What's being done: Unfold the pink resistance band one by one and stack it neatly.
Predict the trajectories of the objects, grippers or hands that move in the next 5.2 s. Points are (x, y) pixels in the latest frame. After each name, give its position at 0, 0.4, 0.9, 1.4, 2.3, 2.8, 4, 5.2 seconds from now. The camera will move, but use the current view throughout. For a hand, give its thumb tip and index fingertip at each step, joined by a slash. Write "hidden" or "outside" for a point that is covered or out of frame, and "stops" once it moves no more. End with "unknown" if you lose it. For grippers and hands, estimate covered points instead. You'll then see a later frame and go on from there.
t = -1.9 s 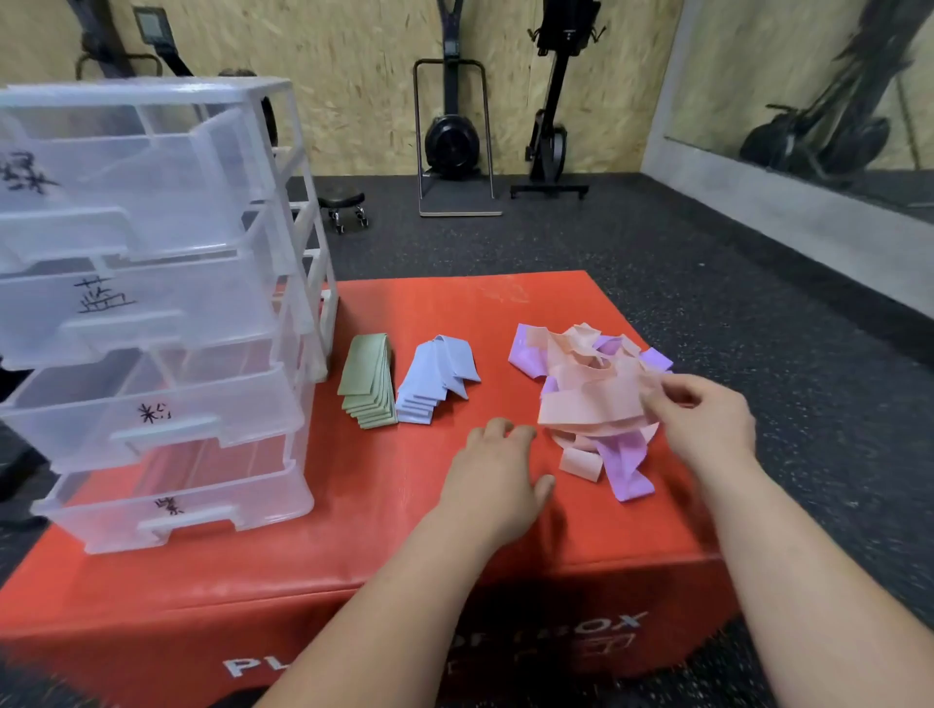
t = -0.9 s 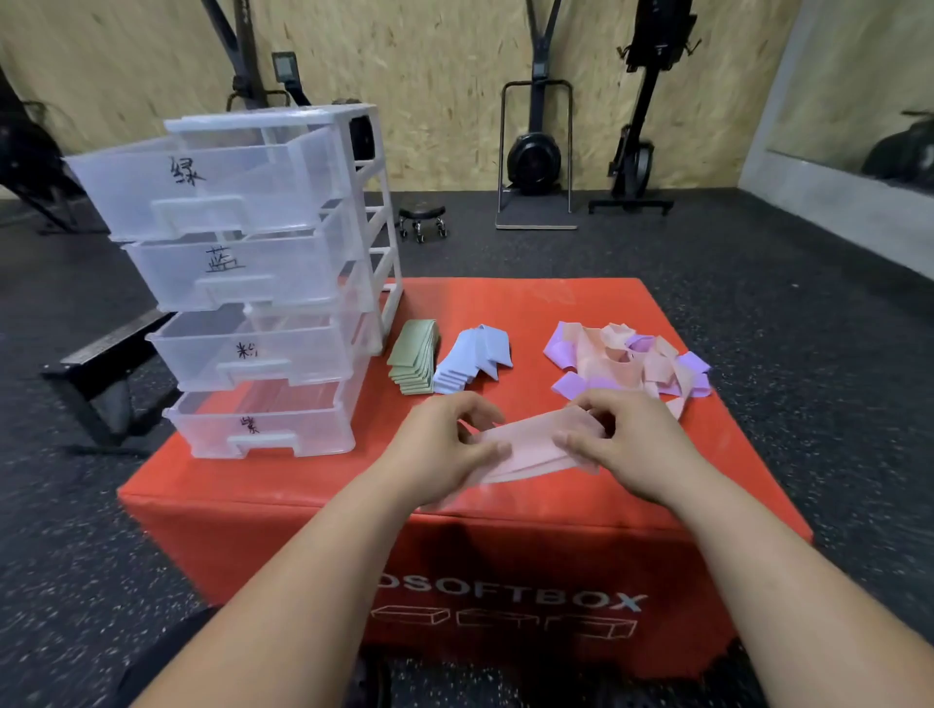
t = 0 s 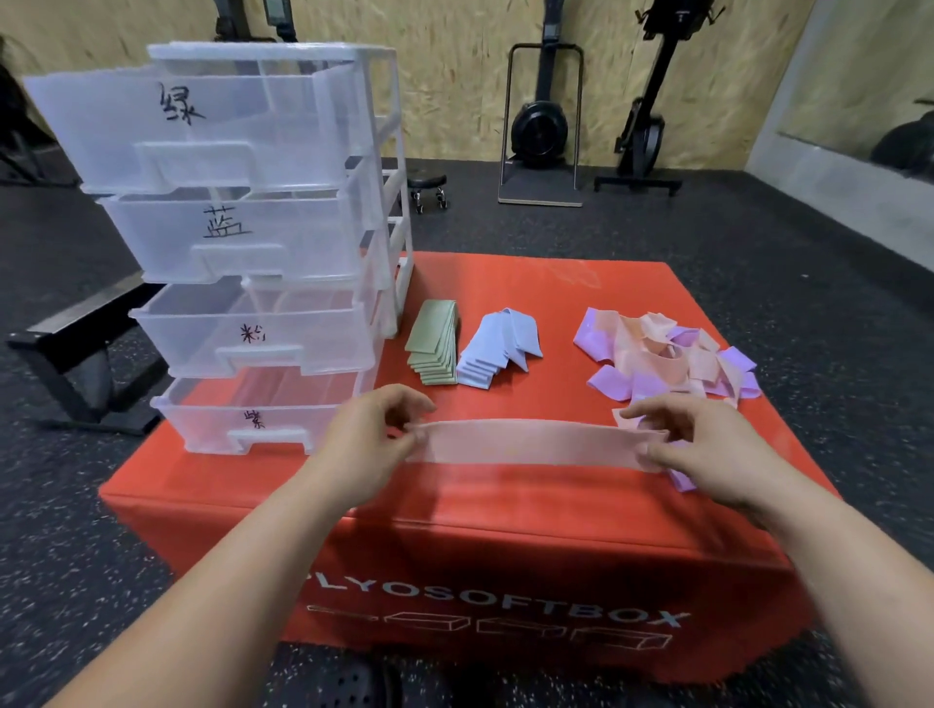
pink resistance band: (531, 442) (513, 478) (533, 478) (521, 485) stops
pink resistance band: hidden hidden hidden (697, 363) (637, 399) (635, 379) (594, 389) (513, 444)
left hand: (415, 436)/(430, 413) (408, 465)/(425, 448) (464, 473)/(478, 448) (527, 455)/(537, 436) (545, 383)/(558, 384) (551, 381)/(554, 360) (472, 435)/(488, 411) (390, 438)/(391, 447)
right hand: (643, 456)/(623, 420) (630, 492)/(618, 473) (662, 486)/(662, 437) (718, 344)/(712, 357) (626, 405)/(619, 379) (573, 413)/(565, 383) (657, 363)/(664, 347) (619, 447)/(626, 440)

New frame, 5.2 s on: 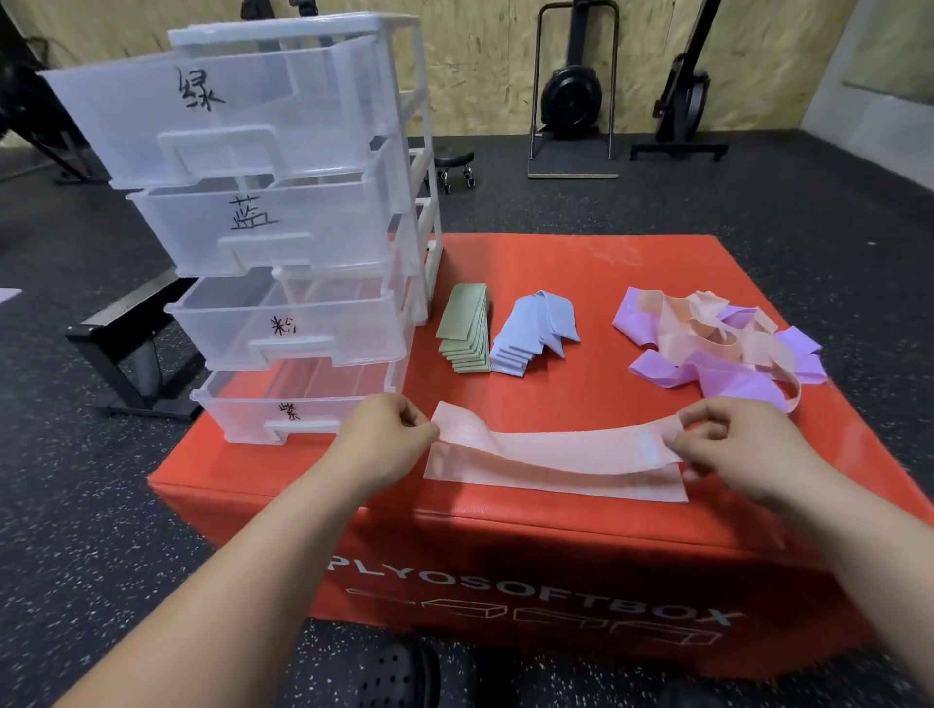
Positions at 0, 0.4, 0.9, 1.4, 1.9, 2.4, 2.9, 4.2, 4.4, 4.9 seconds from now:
pink resistance band: (558, 450) (554, 464) (556, 467) (559, 471) (568, 473) stops
pink resistance band: hidden hidden hidden hidden (772, 340) (798, 365) (831, 330) (713, 402) (701, 398) (705, 396)
left hand: (422, 430)/(423, 438) (424, 464)/(411, 465) (442, 477)/(456, 439) (444, 476)/(458, 436) (575, 455)/(589, 421) (649, 461)/(650, 427) (688, 430)/(692, 404) (658, 391)/(683, 381) (658, 369)/(673, 341) (669, 375)/(681, 345)
right hand: (666, 440)/(674, 432) (662, 472)/(667, 456) (677, 516)/(669, 467) (681, 513)/(669, 469) (718, 419)/(710, 389) (818, 406)/(809, 379) (865, 328)/(883, 292) (690, 444)/(685, 366) (713, 414)/(704, 381) (692, 401)/(683, 379)

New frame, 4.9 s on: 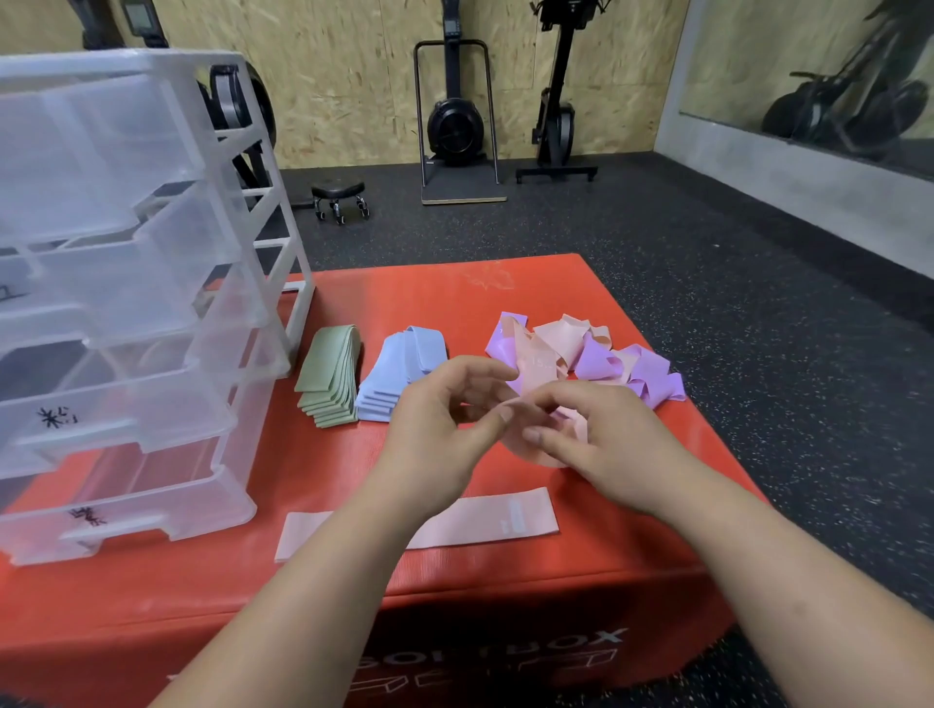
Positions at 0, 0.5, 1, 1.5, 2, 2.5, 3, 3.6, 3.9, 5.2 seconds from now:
pink resistance band: (534, 432) (515, 393) (529, 370) (547, 398) (512, 430) (418, 519) (396, 552) (394, 550) (395, 552) (373, 536)
pink resistance band: hidden hidden hidden hidden hidden (609, 424) (609, 424) (609, 424) (609, 424) (627, 418)
left hand: (506, 412)/(509, 381) (436, 367)/(439, 366) (402, 354)/(405, 353) (416, 377)/(421, 376) (369, 400)/(372, 400) (301, 494)/(287, 489) (282, 522)/(279, 503) (305, 551)/(314, 491) (322, 544)/(326, 497) (512, 490)/(519, 468)
right hand: (532, 434)/(520, 413) (588, 416)/(591, 407) (641, 374)/(644, 378) (647, 402)/(670, 403) (638, 431)/(635, 410) (557, 467)/(554, 448) (532, 516)/(534, 486) (542, 541)/(522, 497) (536, 543)/(521, 496) (659, 404)/(643, 394)

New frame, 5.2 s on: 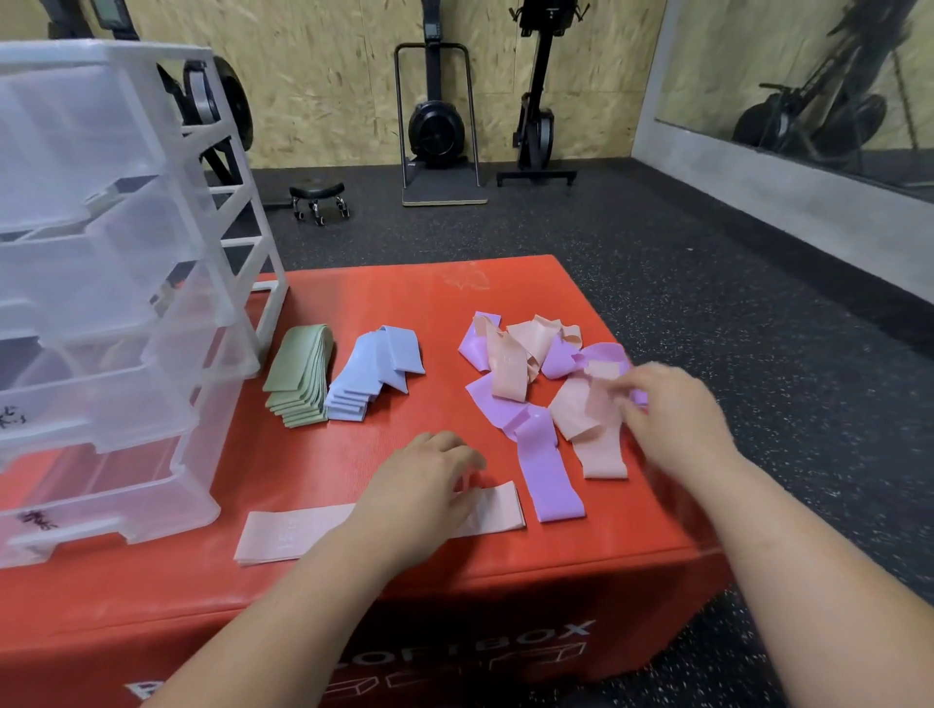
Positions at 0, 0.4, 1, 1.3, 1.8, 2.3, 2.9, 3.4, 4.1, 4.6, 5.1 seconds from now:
pink resistance band: (591, 413) (548, 438) (517, 443) (518, 466) (495, 415) (501, 405) (458, 435) (399, 414) (381, 491) (374, 527) (382, 527)
left hand: (479, 486)/(487, 464) (504, 426)/(519, 437) (469, 424)/(499, 430) (500, 438)/(501, 441) (375, 384)/(386, 379) (381, 401)/(378, 383) (446, 415)/(450, 401) (364, 370)/(365, 370) (247, 462)/(240, 481) (251, 511)/(244, 500) (259, 554)/(282, 478)
right hand: (624, 400)/(608, 391) (543, 424)/(546, 392) (530, 429)/(512, 392) (514, 450)/(504, 438) (603, 444)/(605, 433) (609, 406)/(606, 348) (482, 429)/(482, 379) (433, 469)/(425, 430) (487, 463)/(497, 447) (481, 480)/(496, 459) (505, 540)/(480, 471)

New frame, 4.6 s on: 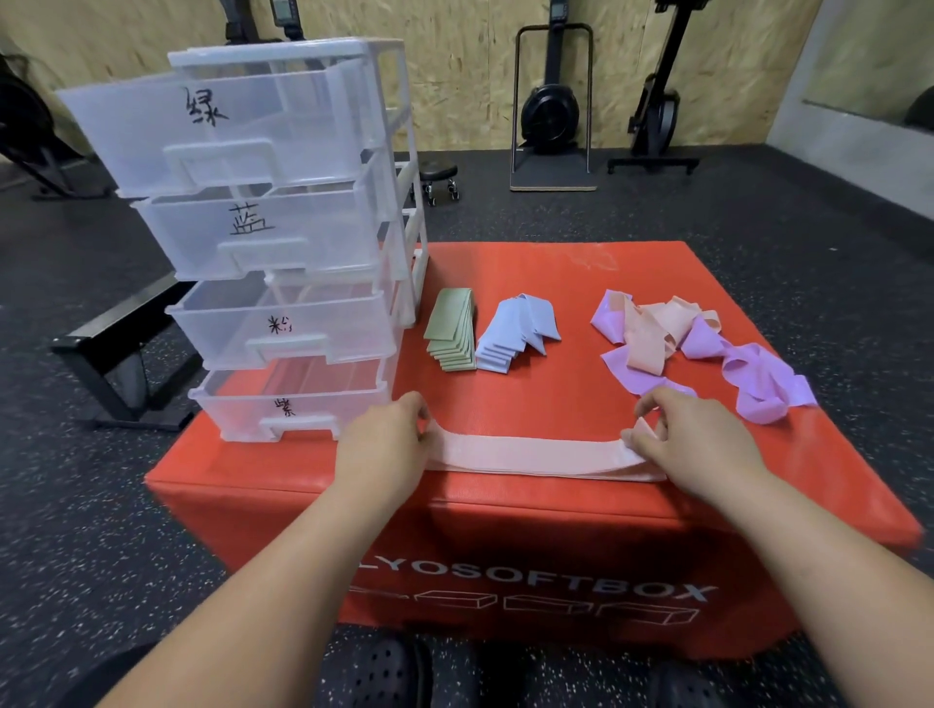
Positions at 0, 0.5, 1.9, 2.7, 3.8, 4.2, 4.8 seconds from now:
pink resistance band: (645, 340) (645, 340) (633, 324) (644, 332) (647, 340) (619, 353) (586, 314)
left hand: (432, 427)/(426, 418) (436, 462)/(453, 406) (566, 409)/(576, 375) (554, 405)/(563, 378) (607, 345)/(600, 313) (591, 341)/(591, 342) (504, 294)/(507, 298)
right hand: (626, 434)/(641, 418) (648, 489)/(624, 427) (637, 361)/(650, 380) (680, 313)/(678, 304) (645, 337)/(646, 316) (617, 367)/(614, 355) (678, 360)/(672, 350)

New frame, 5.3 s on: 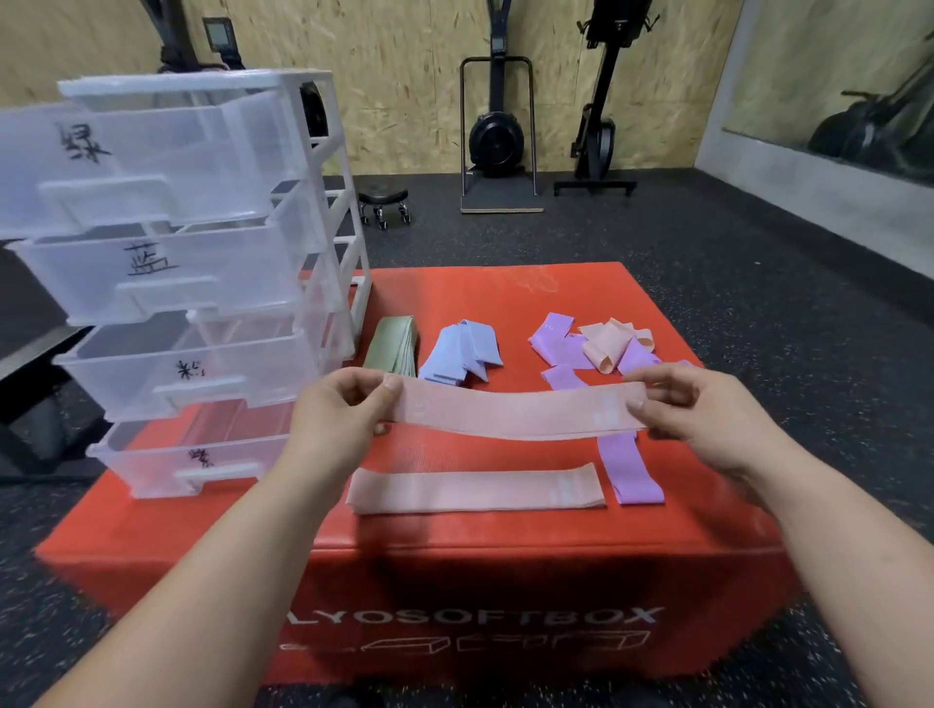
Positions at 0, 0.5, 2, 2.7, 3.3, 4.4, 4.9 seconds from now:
pink resistance band: (514, 413) (475, 488) (474, 495) (491, 459) stops
pink resistance band: (611, 342) (611, 342) (611, 342) (611, 342) (613, 322) (534, 381) (520, 385)
left hand: (392, 379)/(395, 386) (366, 452)/(356, 451) (395, 507)/(402, 444) (511, 443)/(510, 406) (514, 450)/(515, 414) (507, 373)/(505, 345) (472, 375)/(483, 356)
right hand: (632, 409)/(627, 383) (594, 457)/(594, 434) (585, 509)/(570, 464) (581, 386)/(586, 360) (621, 331)/(619, 315) (535, 352)/(526, 320) (559, 334)/(538, 313)

